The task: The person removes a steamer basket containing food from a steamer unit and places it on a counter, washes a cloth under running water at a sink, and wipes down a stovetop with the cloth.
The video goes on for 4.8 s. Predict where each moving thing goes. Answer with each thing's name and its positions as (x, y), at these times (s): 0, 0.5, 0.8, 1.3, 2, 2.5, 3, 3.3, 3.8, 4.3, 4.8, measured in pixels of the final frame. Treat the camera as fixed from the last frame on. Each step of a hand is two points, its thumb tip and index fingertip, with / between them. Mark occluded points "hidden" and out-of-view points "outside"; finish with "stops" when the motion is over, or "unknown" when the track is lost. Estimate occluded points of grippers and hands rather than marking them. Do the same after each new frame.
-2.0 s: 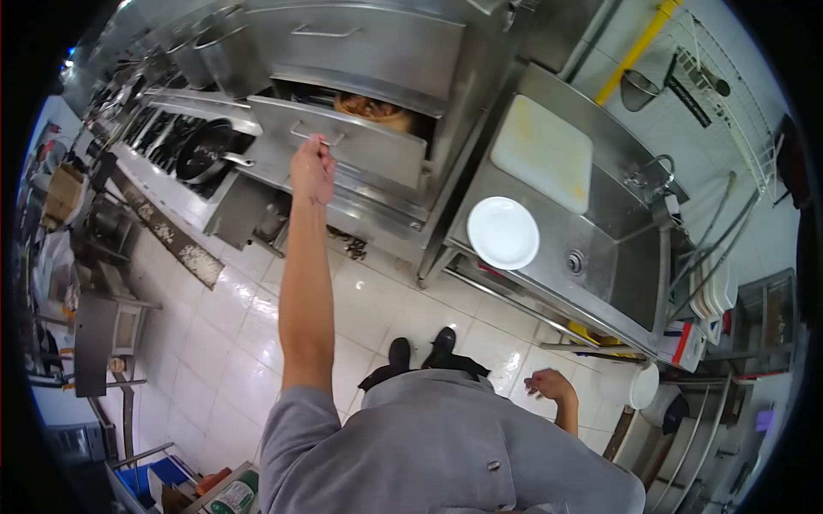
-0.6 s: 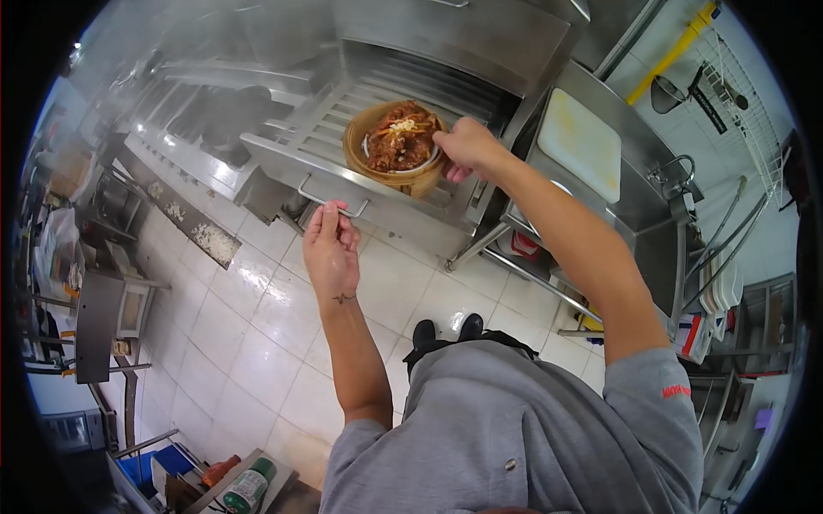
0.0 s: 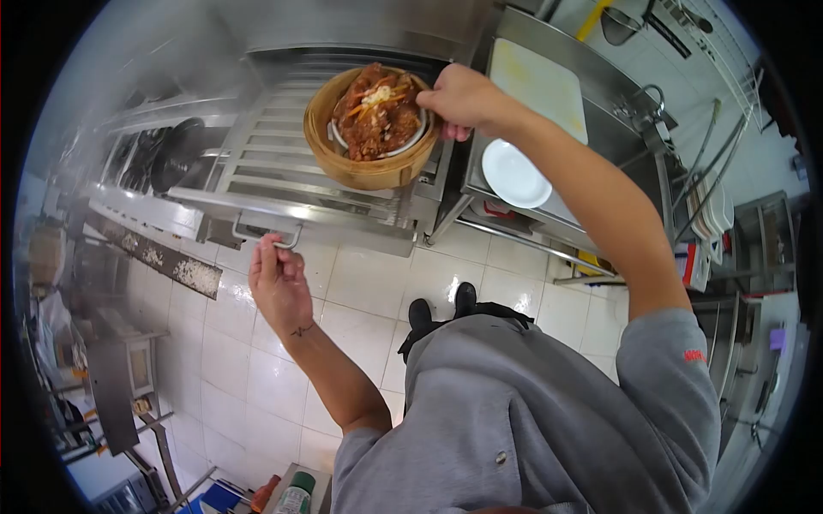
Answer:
stainless steel steamer drawer: (296, 193) (326, 147) (326, 112) (374, 146) (374, 146) (374, 146) hidden hidden hidden hidden hidden
bamboo steamer basket with food: (372, 125) (552, 159) (535, 173) (534, 171) (523, 191) (325, 351) (176, 454) (158, 493) (132, 497) (118, 496) (107, 484)
round white plate: (517, 172) (517, 172) (517, 172) (517, 172) (521, 203) (336, 354) (185, 450) (164, 488) (136, 494) (121, 495) (109, 481)
left hand: (259, 239)/(274, 238) (309, 154)/(320, 156) (341, 95)/(345, 97) (492, 148)/(485, 154) (482, 188)/(474, 189) (288, 380)/(301, 362) (183, 481)/(180, 467) (168, 513)/(163, 504) (140, 513)/(138, 506) (123, 510)/(121, 502) (110, 495)/(109, 489)
right hand: (422, 98)/(441, 119) (588, 156)/(592, 171) (562, 172)/(568, 182) (569, 159)/(557, 170) (558, 165)/(543, 169) (341, 295)/(340, 288) (152, 420)/(162, 418) (139, 470)/(145, 471) (119, 481)/(122, 479) (108, 484)/(110, 482) (98, 472)/(104, 474)

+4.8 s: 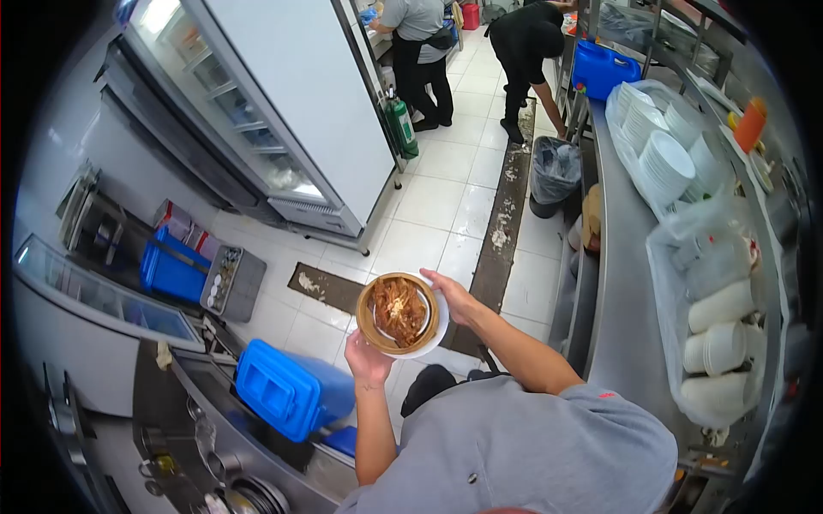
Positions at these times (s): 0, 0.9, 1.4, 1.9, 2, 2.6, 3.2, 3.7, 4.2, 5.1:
bamboo steamer basket with food: (397, 314) (447, 104) (455, 74) (467, 57) (471, 55) (480, 44) (494, 31) (488, 19) (477, 9) (426, 13)
round white plate: (410, 319) (449, 116) (456, 84) (468, 67) (472, 65) (480, 53) (495, 38) (488, 25) (478, 14) (428, 18)
left hand: (357, 331)/(374, 312) (421, 98)/(432, 99) (433, 70)/(443, 72) (449, 51)/(457, 55) (453, 49)/(461, 53) (464, 39)/(471, 42) (480, 26)/(485, 29) (475, 15)/(480, 17) (466, 5)/(470, 7) (422, 11)/(422, 14)
right hand: (430, 273)/(417, 278) (473, 102)/(470, 100) (475, 71)/(474, 73) (487, 58)/(485, 60) (489, 56)/(487, 58) (496, 43)/(494, 48) (508, 31)/(507, 34) (500, 18)/(498, 21) (486, 7)/(485, 11) (428, 8)/(425, 11)

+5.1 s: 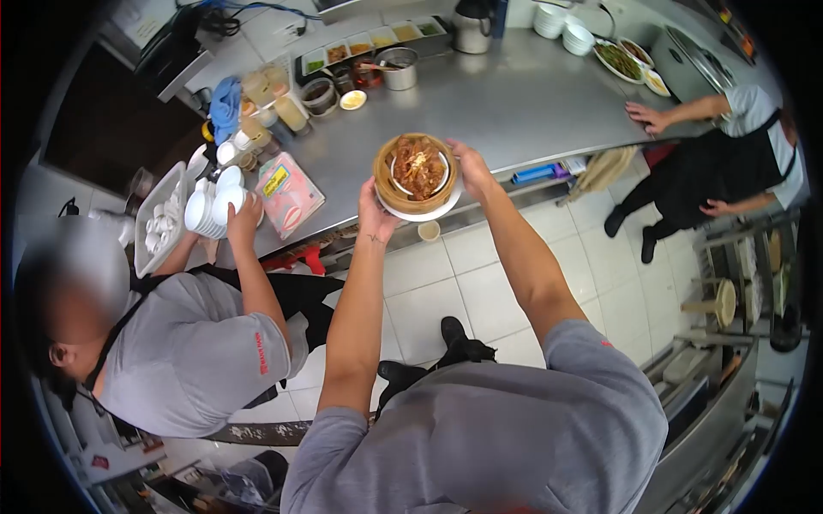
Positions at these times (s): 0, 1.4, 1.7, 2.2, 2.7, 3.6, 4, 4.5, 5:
left hand: (372, 177)/(387, 172) (276, 435)/(282, 437) (221, 431)/(223, 429) (220, 465)/(225, 465) (183, 470)/(185, 470) (176, 427)/(182, 425) (169, 388)/(173, 384) (169, 396)/(175, 396) (159, 383)/(161, 383)
right hand: (454, 150)/(445, 141) (298, 352)/(300, 351) (257, 369)/(260, 368) (219, 365)/(220, 365) (167, 396)/(170, 392) (178, 452)/(183, 454) (165, 433)/(166, 433) (167, 441)/(171, 444) (161, 429)/(167, 431)

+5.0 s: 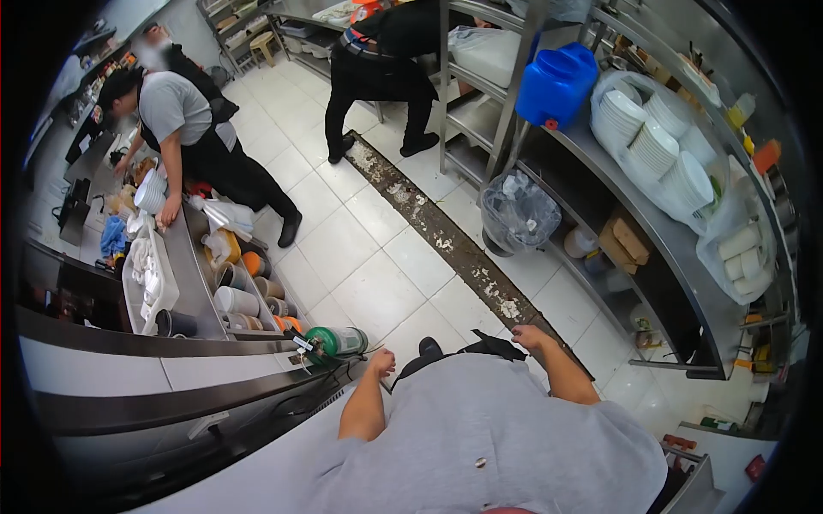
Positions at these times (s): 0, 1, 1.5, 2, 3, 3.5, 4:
pale yellow cloth: outside outside outside outside outside (710, 438) (732, 413)
left hand: (393, 358)/(395, 358) (557, 351)/(550, 342) (527, 442)/(520, 438) (657, 446)/(653, 442) (615, 438)/(608, 438) (715, 431)/(708, 425) (747, 401)/(743, 405)
right hand: (512, 340)/(512, 333) (594, 458)/(595, 455) outside outside outside (721, 439)/(716, 437) (747, 405)/(742, 404)

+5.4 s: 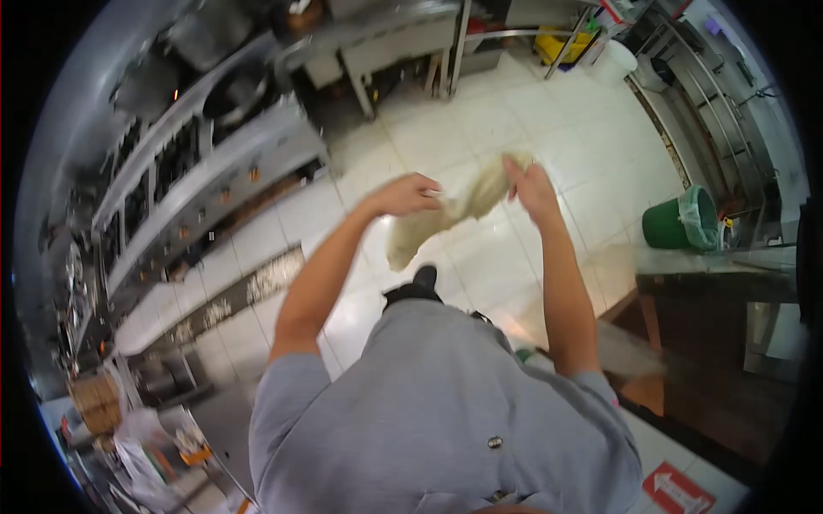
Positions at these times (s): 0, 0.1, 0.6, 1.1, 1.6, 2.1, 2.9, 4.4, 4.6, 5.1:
pale yellow cloth: (457, 209) (499, 158) (610, 51) outside outside outside outside outside stops
left hand: (439, 207)/(437, 197) (509, 141)/(505, 132) (617, 44)/(617, 49) outside outside outside outside outside outside outside
right hand: (506, 162)/(503, 173) (549, 136)/(545, 136) (603, 61)/(613, 54) (575, 8)/(575, 9) outside outside outside outside outside outside

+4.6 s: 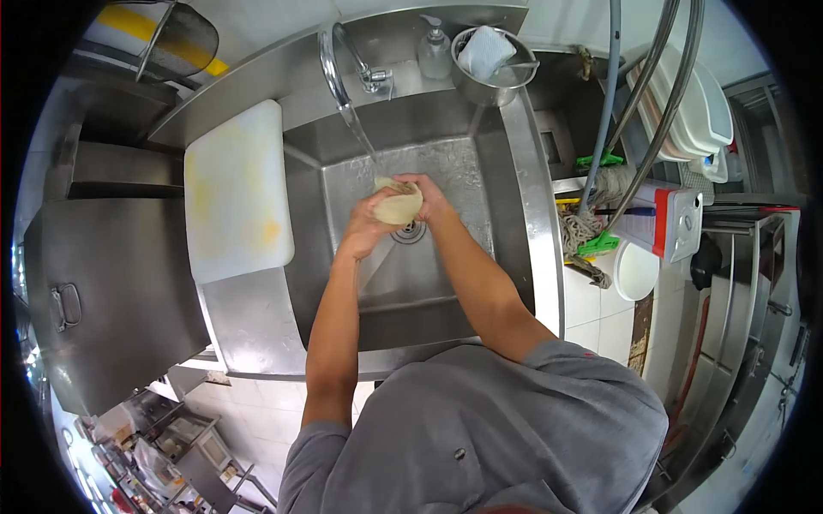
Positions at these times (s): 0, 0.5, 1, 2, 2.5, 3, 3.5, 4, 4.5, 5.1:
pale yellow cloth: (397, 204) (389, 185) (392, 194) (374, 176) hidden hidden hidden (406, 125) (366, 178) (385, 203)
left hand: (404, 222)/(408, 201) (378, 168)/(388, 168) (368, 148)/(377, 162) (359, 159)/(369, 157) (381, 141)/(388, 142) (418, 197)/(418, 197) (347, 125)/(356, 124) (361, 140)/(362, 133) (381, 135)/(390, 135) (402, 144)/(405, 149)
right hand: (393, 184)/(384, 189) (375, 187)/(381, 200) (378, 242)/(376, 232) (396, 166)/(400, 165) (390, 149)/(397, 146) (375, 266)/(373, 261) (393, 199)/(396, 185) (400, 120)/(409, 118) (363, 177)/(374, 170) (379, 250)/(379, 245)

